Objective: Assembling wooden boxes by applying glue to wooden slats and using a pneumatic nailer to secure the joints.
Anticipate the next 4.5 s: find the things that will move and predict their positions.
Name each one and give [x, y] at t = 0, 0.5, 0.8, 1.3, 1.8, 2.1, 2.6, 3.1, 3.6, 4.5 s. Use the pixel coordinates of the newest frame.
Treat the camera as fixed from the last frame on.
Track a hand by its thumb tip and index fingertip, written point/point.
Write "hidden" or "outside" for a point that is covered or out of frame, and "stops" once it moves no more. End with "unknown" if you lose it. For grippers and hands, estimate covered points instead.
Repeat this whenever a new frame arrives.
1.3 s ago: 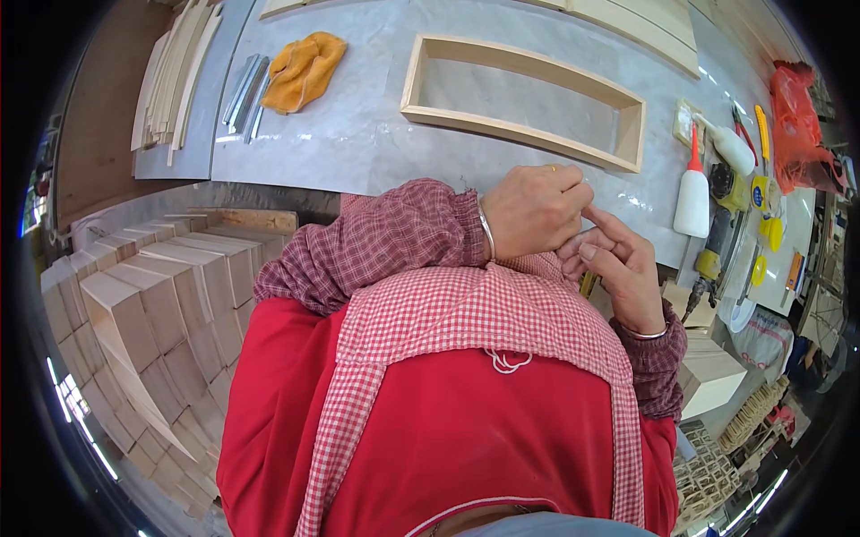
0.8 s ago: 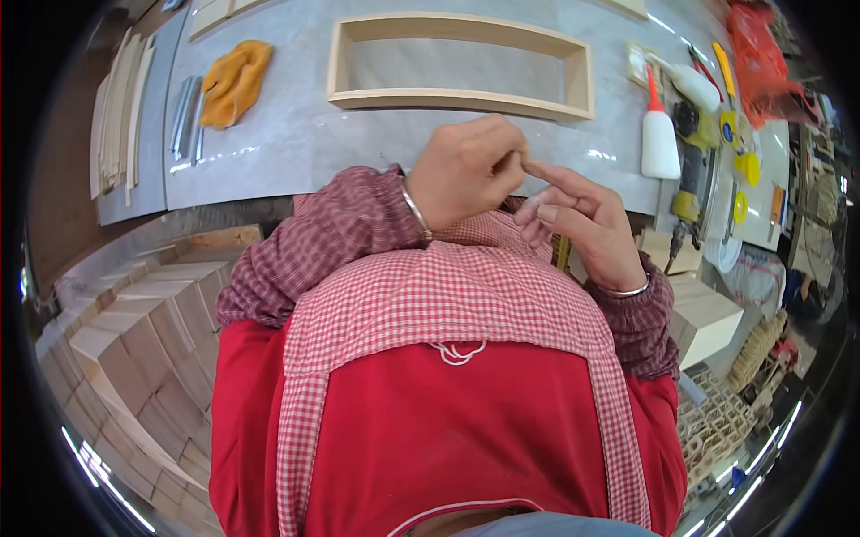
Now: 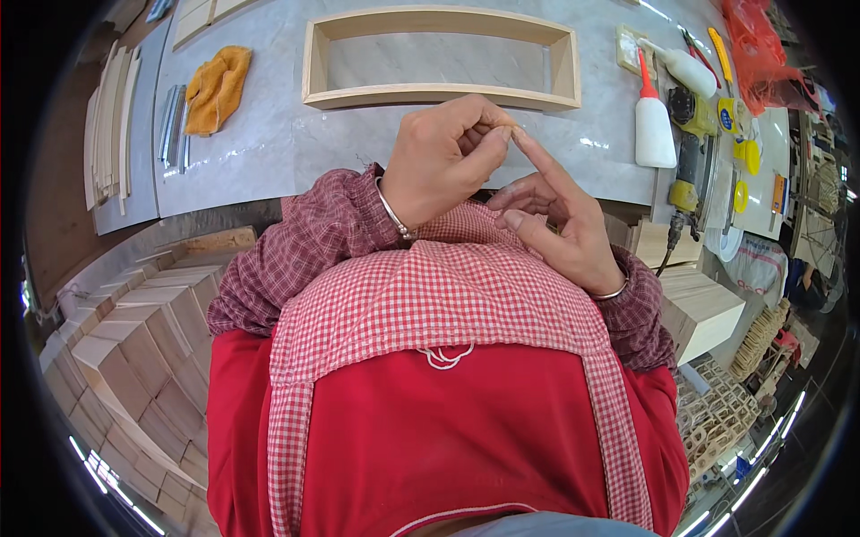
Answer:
left hand: [499, 141]/[503, 135] [498, 141]/[496, 141] [493, 145]/[494, 139] [491, 149]/[484, 149] [499, 154]/[504, 151] [514, 157]/[522, 156] [504, 134]/[507, 141] [509, 137]/[513, 148] [506, 140]/[502, 151] [504, 137]/[512, 140]
right hand: [512, 224]/[511, 137] [513, 225]/[509, 140] [512, 211]/[508, 142] [513, 204]/[510, 138] [503, 207]/[501, 141] [505, 209]/[498, 143] [519, 203]/[522, 118] [508, 207]/[517, 124] [501, 215]/[506, 130] [521, 216]/[514, 129]

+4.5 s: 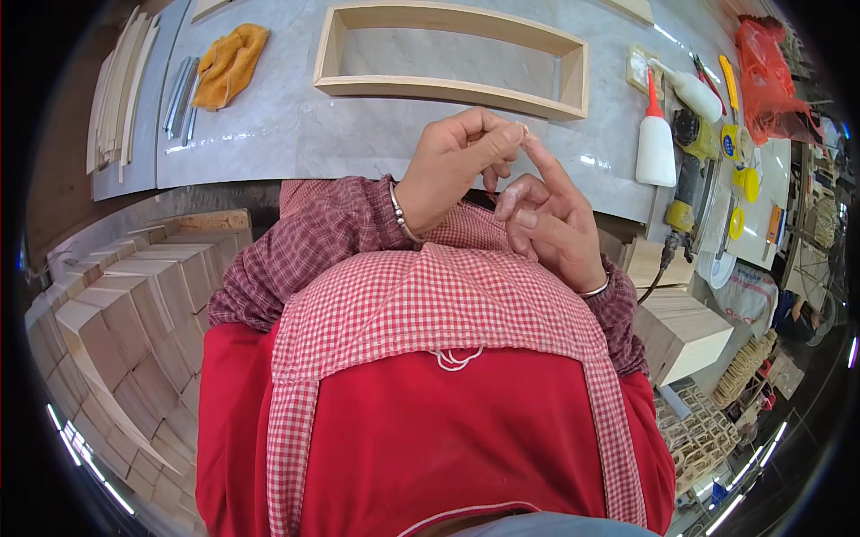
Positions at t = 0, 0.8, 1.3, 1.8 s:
left hand: [509, 139]/[516, 143] [494, 132]/[504, 126] [490, 168]/[490, 161] [494, 163]/[498, 160]
right hand: [519, 218]/[519, 133] [534, 225]/[513, 149] [508, 218]/[490, 167] [492, 212]/[480, 177]

